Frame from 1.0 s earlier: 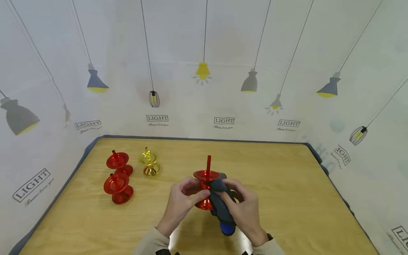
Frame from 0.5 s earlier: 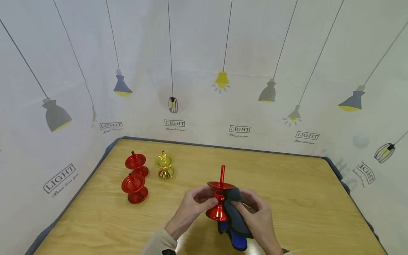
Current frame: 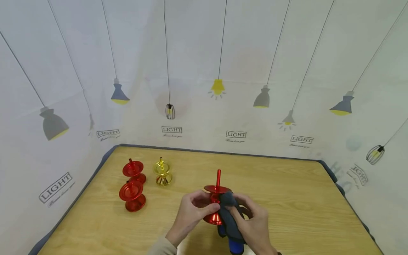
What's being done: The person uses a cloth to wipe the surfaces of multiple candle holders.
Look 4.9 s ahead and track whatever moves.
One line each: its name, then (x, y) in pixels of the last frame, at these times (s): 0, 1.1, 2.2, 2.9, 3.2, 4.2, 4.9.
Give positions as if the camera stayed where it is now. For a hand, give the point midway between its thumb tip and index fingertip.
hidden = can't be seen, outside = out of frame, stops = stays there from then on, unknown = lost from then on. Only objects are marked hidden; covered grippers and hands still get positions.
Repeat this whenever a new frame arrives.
dark grey and blue cloth: (230, 220) (234, 217) (239, 214) stops
left hand: (218, 197) (219, 193) (223, 193) (222, 193) (225, 194) (226, 197) (222, 196)
right hand: (227, 196) (231, 193) (235, 195) stops

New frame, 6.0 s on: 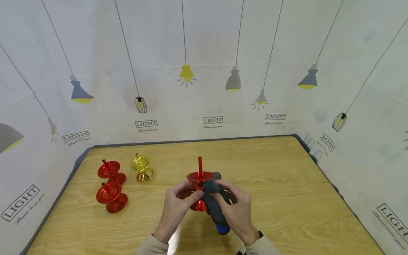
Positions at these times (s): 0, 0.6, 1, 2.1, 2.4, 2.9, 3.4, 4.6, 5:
red metal candle holder: (200, 186) (201, 186) (201, 191) (207, 173) (216, 165) (216, 162) stops
gold metal candle holder: (142, 168) (142, 168) (142, 168) (142, 168) (142, 168) (142, 168) (142, 168) (182, 167) (213, 176)
dark grey and blue cloth: (216, 202) (217, 203) (218, 206) (246, 191) (258, 200) (256, 208) (241, 208) (231, 200) (233, 192)
left hand: (203, 184) (205, 185) (202, 185) (211, 171) (216, 164) (216, 162) (174, 158) (180, 161) (215, 171)
right hand: (213, 184) (214, 184) (214, 185) (256, 176) (267, 182) (262, 188) (246, 188) (240, 180) (244, 173)

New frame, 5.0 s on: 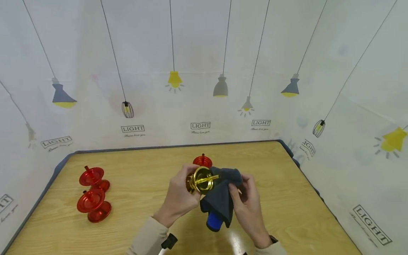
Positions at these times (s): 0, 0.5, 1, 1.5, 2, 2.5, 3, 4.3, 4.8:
gold metal candle holder: (200, 181) (205, 192) (192, 214) (197, 199) (197, 209) (196, 203) (195, 206) stops
dark grey and blue cloth: (220, 196) (221, 206) (216, 216) (219, 206) (220, 212) (218, 209) (219, 211) (219, 214) (217, 211)
left hand: (202, 175) (208, 188) (203, 203) (203, 197) (203, 203) stops
right hand: (231, 177) (221, 187) (212, 195) (218, 186) (217, 191) (217, 188) (216, 190) stops

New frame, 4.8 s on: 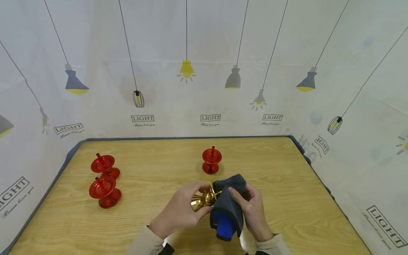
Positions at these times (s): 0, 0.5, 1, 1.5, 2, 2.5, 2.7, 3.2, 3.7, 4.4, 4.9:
gold metal candle holder: (206, 199) (206, 199) (204, 205) (206, 196) (206, 209) (204, 196) (203, 195) (202, 205) (205, 193) (199, 203) (203, 193)
dark grey and blue cloth: (227, 205) (227, 206) (225, 207) (226, 203) (228, 209) (223, 202) (223, 202) (225, 205) (223, 201) (221, 204) (220, 201)
left hand: (214, 195) (213, 193) (209, 193) (211, 195) (211, 201) (208, 194) (207, 194) (205, 199) (207, 191) (202, 199) (204, 192)
right hand: (227, 185) (227, 186) (224, 186) (227, 182) (226, 187) (225, 182) (224, 182) (223, 185) (226, 180) (220, 184) (221, 179)

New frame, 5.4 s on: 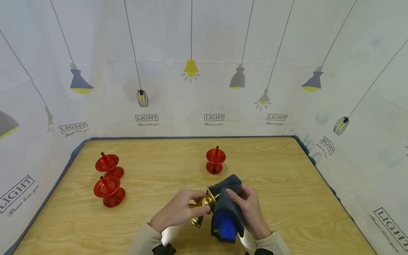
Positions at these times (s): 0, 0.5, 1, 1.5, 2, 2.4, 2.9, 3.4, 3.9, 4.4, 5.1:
gold metal candle holder: (205, 203) (204, 199) (205, 201) (200, 212) (201, 193) (201, 195) (208, 192) stops
dark grey and blue cloth: (228, 206) (227, 205) (227, 206) (224, 205) (219, 193) (216, 195) (221, 190) stops
left hand: (212, 202) (211, 196) (211, 202) (205, 205) (204, 188) (205, 192) (208, 190) (208, 190) (209, 192) (209, 187) (211, 190)
right hand: (225, 185) (226, 184) (225, 185) (225, 185) (216, 179) (211, 182) (218, 179) stops

